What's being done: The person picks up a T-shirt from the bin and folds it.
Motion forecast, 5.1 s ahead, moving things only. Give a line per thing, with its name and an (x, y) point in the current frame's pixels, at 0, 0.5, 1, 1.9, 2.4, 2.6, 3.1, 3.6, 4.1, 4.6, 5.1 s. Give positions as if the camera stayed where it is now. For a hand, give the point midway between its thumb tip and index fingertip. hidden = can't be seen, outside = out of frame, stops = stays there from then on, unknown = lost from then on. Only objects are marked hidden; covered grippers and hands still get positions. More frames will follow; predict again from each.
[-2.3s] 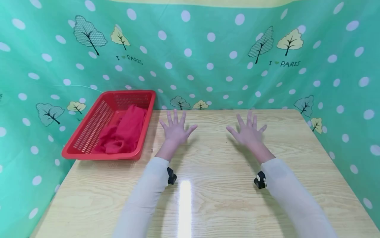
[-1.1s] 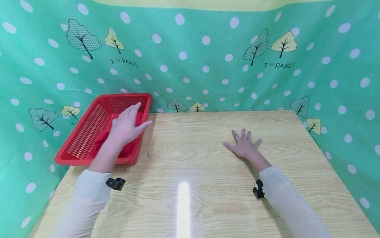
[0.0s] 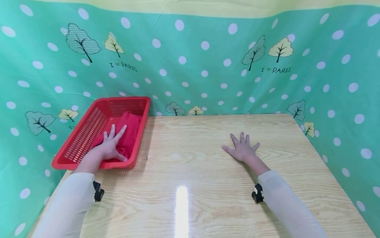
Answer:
red T-shirt: (124, 137) (126, 140) (129, 134) (144, 106) (188, 122) (198, 133) (209, 139) (207, 142) (206, 137) (209, 138) (214, 138)
left hand: (122, 142) (127, 147) (120, 140) (130, 115) (177, 130) (188, 140) (204, 144) (193, 151) (181, 146) (201, 166) (174, 142)

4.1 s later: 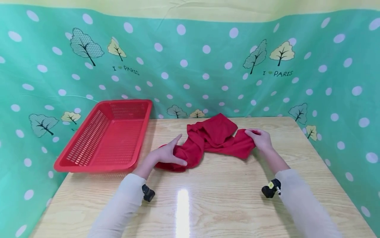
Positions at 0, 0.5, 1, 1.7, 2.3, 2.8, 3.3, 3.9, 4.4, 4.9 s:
red T-shirt: (208, 140) (212, 141) (216, 142) (213, 141) (205, 140) (207, 140) (212, 152) (214, 152) (216, 155) (218, 156)
left hand: (182, 149) (202, 168) (176, 144) (197, 147) (171, 144) (186, 139) (182, 154) (205, 151) (191, 148) (210, 157)
right hand: (246, 131) (255, 143) (264, 152) (231, 149) (225, 151) (223, 146) (243, 123) (226, 152) (241, 160) (227, 137)

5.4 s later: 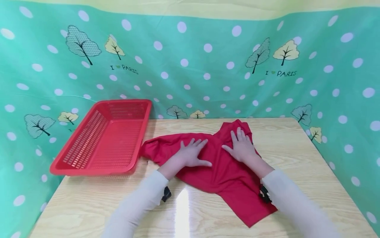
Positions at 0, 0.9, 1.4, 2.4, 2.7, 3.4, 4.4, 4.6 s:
red T-shirt: (218, 162) (219, 150) (224, 144) (217, 154) (223, 147) (225, 147) (211, 157) (210, 167)
left hand: (207, 154) (189, 159) (181, 158) (186, 159) (184, 161) (187, 150) (179, 173) (177, 177)
right hand: (226, 141) (198, 171) (205, 153) (206, 145) (191, 161) (186, 146) (196, 177) (219, 153)

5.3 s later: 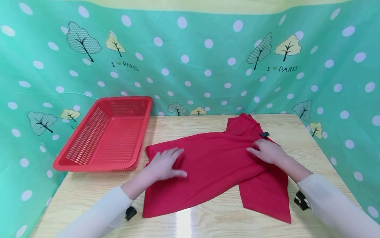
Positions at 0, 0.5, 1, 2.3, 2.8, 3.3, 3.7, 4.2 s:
red T-shirt: (217, 164) (217, 165) (227, 174) (230, 163) (229, 161) (216, 155) (219, 157) (219, 167)
left hand: (181, 163) (172, 146) unknown
right hand: (247, 148) (224, 131) (237, 143) (248, 106) (252, 104) (239, 102) (243, 126) (253, 149)

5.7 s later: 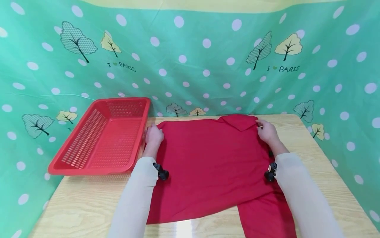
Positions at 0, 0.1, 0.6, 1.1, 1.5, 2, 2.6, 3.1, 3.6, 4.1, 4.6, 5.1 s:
red T-shirt: (214, 167) (214, 166) (214, 166) (213, 166) (211, 164) (211, 167) (215, 177) (216, 177) (217, 174) (217, 174) (223, 164) (220, 155)
left hand: (155, 128) (155, 129) (160, 130) (167, 118) (156, 113) (143, 119) (144, 147) (172, 159) (176, 157) (186, 168) (187, 160) (184, 153)
right hand: (257, 123) (256, 124) (252, 121) (254, 109) (262, 97) (278, 97) (285, 136) (270, 133) (271, 129) (266, 141) (262, 137) (256, 144)

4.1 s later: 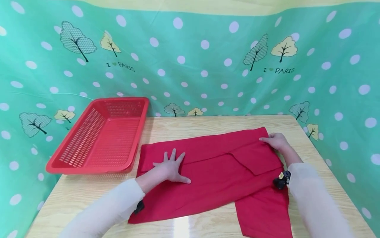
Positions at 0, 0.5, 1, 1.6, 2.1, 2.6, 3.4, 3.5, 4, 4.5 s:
red T-shirt: (215, 173) (220, 164) (218, 154) (215, 150) stops
left hand: (183, 167) (185, 159) (182, 152) (179, 151) (164, 175) (151, 182) (143, 178) (143, 177) stops
right hand: (263, 140) (259, 136) (253, 144) (255, 141) (263, 174) (271, 196) (271, 190) (271, 189) (277, 178) (285, 166)

